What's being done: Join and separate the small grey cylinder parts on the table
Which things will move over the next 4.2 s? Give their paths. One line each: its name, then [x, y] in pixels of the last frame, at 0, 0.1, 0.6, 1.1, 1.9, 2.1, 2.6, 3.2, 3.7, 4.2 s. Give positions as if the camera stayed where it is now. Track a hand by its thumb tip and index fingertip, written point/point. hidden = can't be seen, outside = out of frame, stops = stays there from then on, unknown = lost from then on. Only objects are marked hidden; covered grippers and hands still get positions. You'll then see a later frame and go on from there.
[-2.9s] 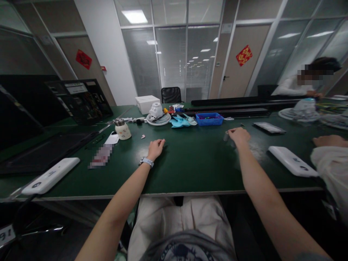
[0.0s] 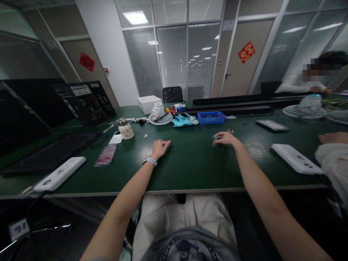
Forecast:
small grey metal cylinder: [217, 138] [229, 138] [236, 140] stops
small grey metal cylinder: [231, 133] [231, 133] [231, 133] [231, 133] [231, 133] [231, 133] [231, 133] [230, 134] [208, 131] [180, 147]
tiny dark insert piece: [172, 146] [172, 146] [172, 146] [178, 142] [235, 133] [236, 133] [236, 133] hidden hidden hidden
left hand: [170, 142]/[170, 144] [170, 141]/[170, 144] [164, 137]/[165, 139] [164, 137]/[165, 139] [165, 138]/[166, 140] [165, 138]/[166, 140] [166, 138]/[166, 140] [166, 138]/[166, 140] [168, 139]/[167, 140] [178, 143]/[179, 141]
right hand: [214, 143]/[213, 138] [225, 141]/[225, 137] [202, 133]/[203, 127] [180, 141]/[181, 141] [237, 135]/[237, 133] [238, 135]/[237, 133] [237, 135]/[236, 133] [226, 132]/[233, 129] [205, 130]/[209, 121] [179, 149]/[179, 136]

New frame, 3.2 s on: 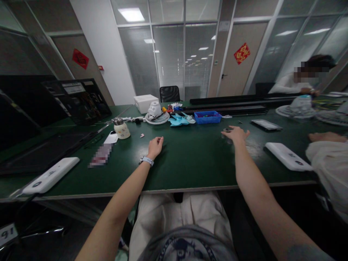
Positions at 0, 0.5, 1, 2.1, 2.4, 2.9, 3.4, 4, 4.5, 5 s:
small grey metal cylinder: [226, 133] [205, 130] [176, 146] [176, 145] [176, 146] [231, 142] [235, 144] stops
tiny dark insert piece: hidden hidden hidden [169, 144] [167, 143] [168, 145] [168, 145] [185, 144] [233, 134] [235, 135]
left hand: [162, 138]/[163, 139] [165, 138]/[164, 139] [175, 142]/[176, 140] [168, 143]/[168, 144] [166, 142]/[166, 142] [166, 140]/[164, 145] [164, 140]/[162, 145] [158, 137]/[162, 143] stops
right hand: [222, 132]/[229, 128] [201, 129]/[206, 121] [176, 148]/[176, 136] [175, 148]/[175, 140] [176, 148]/[175, 141] [227, 144]/[228, 139] [178, 147]/[179, 143] [185, 144]/[185, 143] [235, 135]/[235, 135] [236, 136]/[237, 138]

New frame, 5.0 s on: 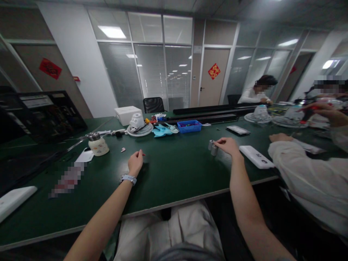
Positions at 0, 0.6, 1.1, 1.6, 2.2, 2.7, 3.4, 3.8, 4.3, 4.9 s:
small grey metal cylinder: [211, 145] [211, 145] [211, 145] [211, 145] [211, 144] [162, 156] [160, 157] [161, 156] [194, 141] [207, 141]
tiny dark insert piece: [214, 142] hidden hidden hidden hidden hidden hidden [154, 158] stops
left hand: [141, 150]/[145, 156] [142, 150]/[145, 156] [142, 150]/[146, 157] [143, 151]/[146, 157] [143, 151]/[146, 157] [158, 152]/[159, 150] [158, 149]/[159, 150] [152, 158]/[151, 158] [150, 153]/[149, 158] [146, 152]/[143, 156]
right hand: [214, 143]/[216, 144] [215, 145]/[216, 146] [213, 153]/[215, 145] [211, 151]/[215, 145] [206, 143]/[212, 143] [161, 158]/[165, 155] [158, 159]/[163, 155] [159, 159]/[161, 152] [193, 142]/[195, 140] [160, 156]/[162, 153]

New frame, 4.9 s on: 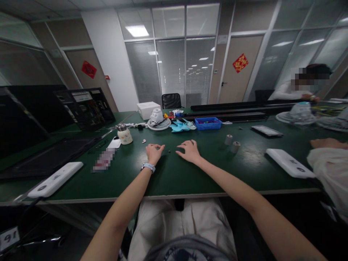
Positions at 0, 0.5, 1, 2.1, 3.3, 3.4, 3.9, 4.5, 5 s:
small grey metal cylinder: [235, 147] [235, 147] [235, 147] [234, 146] [178, 151] [179, 151] [191, 148] [217, 147] [238, 146]
tiny dark insert piece: [169, 152] [172, 150] [229, 134] hidden [176, 143] [173, 146] [170, 153] stops
left hand: [164, 145]/[162, 149] [164, 145]/[162, 148] [166, 145]/[165, 151] [165, 145]/[166, 151] [174, 143]/[174, 144] [172, 146]/[172, 147] [168, 145]/[168, 146] [167, 145]/[167, 146] [164, 144]/[164, 145]
right hand: [178, 150]/[179, 147] [173, 149]/[174, 149] [231, 134]/[233, 135] [231, 148]/[231, 144] [175, 157]/[176, 150] [176, 156]/[177, 150] [189, 151]/[188, 146] [232, 135]/[241, 129] [168, 154]/[169, 151]

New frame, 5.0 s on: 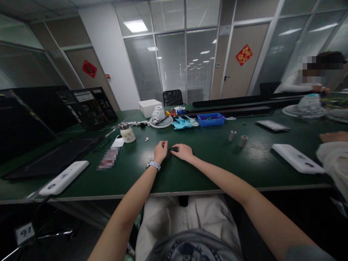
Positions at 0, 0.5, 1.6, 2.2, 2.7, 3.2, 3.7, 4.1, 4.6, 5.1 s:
small grey metal cylinder: [232, 136] [232, 136] [232, 136] [232, 136] [232, 136] [232, 136] [232, 136] [232, 136] [233, 135] [183, 148]
tiny dark insert piece: [171, 149] [204, 127] [242, 134] [242, 134] [243, 133] [243, 132] [243, 133] hidden hidden hidden
left hand: [166, 141]/[166, 143] [167, 142]/[166, 144] [167, 142]/[167, 144] [167, 143]/[167, 144] [167, 143]/[167, 144] [168, 143]/[167, 144] [168, 143]/[167, 144] [168, 143]/[167, 144] [168, 144]/[168, 144] [177, 145]/[176, 144]
right hand: [170, 152]/[172, 149] [205, 128]/[204, 127] [245, 136]/[242, 133] [244, 137]/[242, 135] [245, 136]/[244, 132] [245, 135]/[243, 131] [245, 136]/[243, 132] [241, 132]/[246, 129] [229, 134]/[236, 135] [181, 147]/[186, 144]

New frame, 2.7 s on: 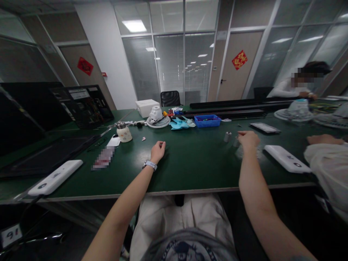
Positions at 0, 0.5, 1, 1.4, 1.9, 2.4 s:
small grey metal cylinder: [227, 137] [227, 137] [227, 137] [227, 137] [228, 136] [180, 148]
left hand: [165, 143]/[164, 144] [165, 143]/[164, 144] [165, 143]/[164, 144] [165, 143]/[165, 144] [165, 144]/[165, 144] [174, 144]/[173, 144]
right hand: [240, 137]/[238, 133] [240, 136]/[238, 132] [239, 137]/[238, 133] [236, 133]/[240, 130] [225, 135]/[231, 136] [178, 147]/[183, 144]

